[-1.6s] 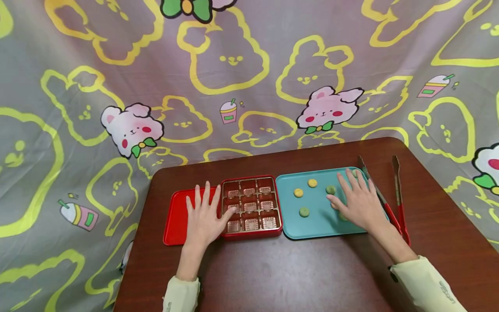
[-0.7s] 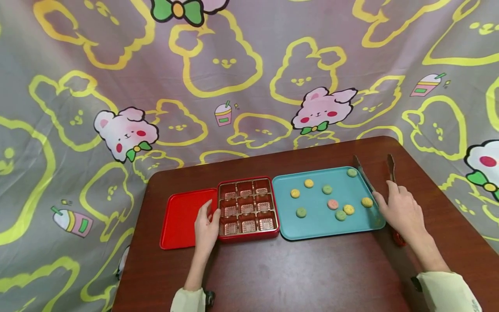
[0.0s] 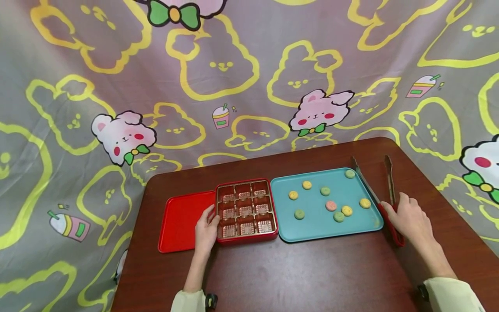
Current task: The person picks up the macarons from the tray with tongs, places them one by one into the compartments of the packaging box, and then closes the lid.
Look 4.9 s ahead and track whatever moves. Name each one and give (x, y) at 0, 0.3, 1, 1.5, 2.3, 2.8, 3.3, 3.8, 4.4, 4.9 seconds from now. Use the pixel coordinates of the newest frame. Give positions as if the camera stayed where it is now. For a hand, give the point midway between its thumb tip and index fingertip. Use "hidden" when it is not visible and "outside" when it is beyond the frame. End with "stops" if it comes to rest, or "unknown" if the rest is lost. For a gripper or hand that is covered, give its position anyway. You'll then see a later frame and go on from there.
metal tongs with red handles: (383, 199) (383, 199) (384, 199) (394, 197) (376, 199) (373, 211) (374, 211) (375, 209) (374, 204) (346, 196)
green macaron: (325, 191) (325, 191) (325, 191) (325, 191) (325, 191) (325, 191) (325, 191) (327, 189) (328, 182) (302, 174)
right hand: (394, 201) (391, 206) (389, 211) (404, 207) (385, 211) (380, 219) (381, 221) (382, 218) (381, 215) (355, 209)

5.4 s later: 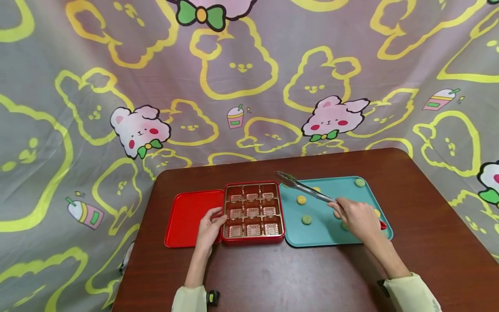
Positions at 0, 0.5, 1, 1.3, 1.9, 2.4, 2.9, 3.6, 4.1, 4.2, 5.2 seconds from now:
metal tongs with red handles: (327, 199) (309, 200) (306, 203) (313, 195) (331, 198) (340, 199) (348, 204) (360, 214) (362, 215) stops
green macaron: (286, 180) (269, 185) (267, 190) (267, 197) stops
right hand: (336, 211) (314, 210) (312, 212) (318, 208) (333, 206) (344, 207) (354, 214) (364, 223) (365, 226) stops

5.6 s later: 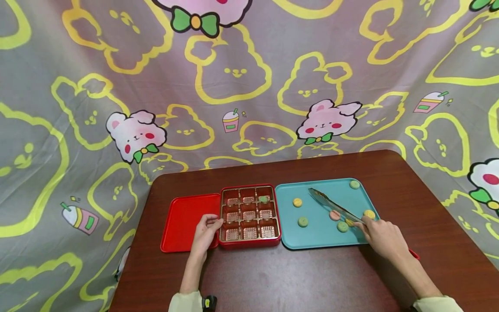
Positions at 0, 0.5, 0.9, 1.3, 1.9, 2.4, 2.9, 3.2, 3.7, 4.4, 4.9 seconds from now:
metal tongs with red handles: (358, 219) (355, 216) (348, 215) (336, 213) (319, 215) (310, 220) (309, 222) (311, 218) (321, 216) (331, 217) (339, 224)
yellow macaron: (318, 194) (316, 189) (307, 188) (296, 188) (278, 194) (268, 201) (267, 204) (266, 213) stops
right hand: (362, 230) (358, 225) (351, 223) (337, 221) (322, 225) (315, 229) (312, 230) (313, 226) (322, 225) (331, 226) (342, 234)

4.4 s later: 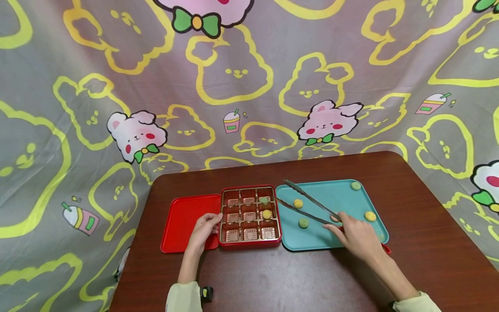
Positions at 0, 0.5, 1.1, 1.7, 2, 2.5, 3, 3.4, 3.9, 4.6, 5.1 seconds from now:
metal tongs with red handles: (331, 218) (340, 226) (346, 234) (350, 239) (351, 240) (351, 239) (344, 233) (333, 229) (321, 231) (311, 237) (312, 239)
green macaron: (303, 223) (303, 223) (303, 223) (303, 223) (305, 220) (306, 218) (300, 211) (289, 207) (275, 211) (267, 220) (267, 223)
right hand: (332, 227) (343, 236) (350, 245) (353, 250) (354, 251) (355, 251) (349, 245) (339, 242) (327, 243) (317, 248) (317, 249)

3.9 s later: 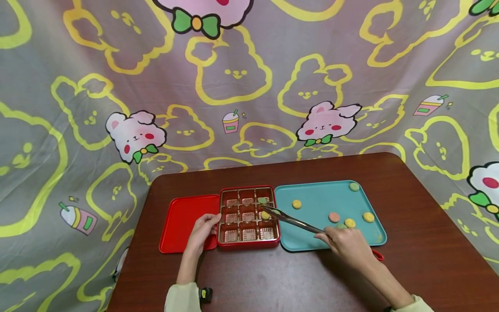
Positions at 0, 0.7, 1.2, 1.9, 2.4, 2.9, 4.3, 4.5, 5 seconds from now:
metal tongs with red handles: (320, 231) (310, 237) (310, 239) (313, 235) (321, 232) (328, 229) (357, 218) (364, 217) (378, 219)
green macaron: (274, 211) (265, 221) (266, 224) (269, 235) stops
right hand: (325, 243) (315, 248) (315, 249) (312, 242) (320, 237) (328, 235) (360, 228) (365, 226) (379, 226)

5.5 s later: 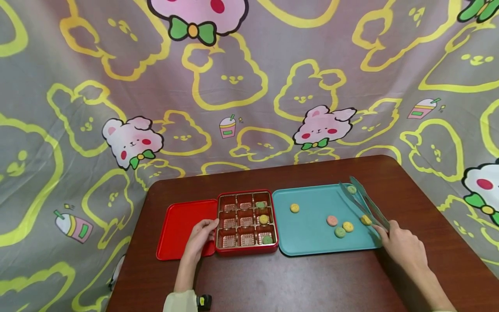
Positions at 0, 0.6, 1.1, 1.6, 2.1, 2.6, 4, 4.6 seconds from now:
metal tongs with red handles: (383, 224) (380, 228) (384, 229) (383, 230) (384, 226) (372, 217) (296, 213) (281, 217)
green macaron: (352, 189) (349, 189) (347, 191) (344, 192) (347, 191) (334, 181) (259, 190) (243, 197)
right hand: (384, 232) (381, 233) (384, 234) (384, 237) (384, 234) (372, 226) (297, 220) (282, 225)

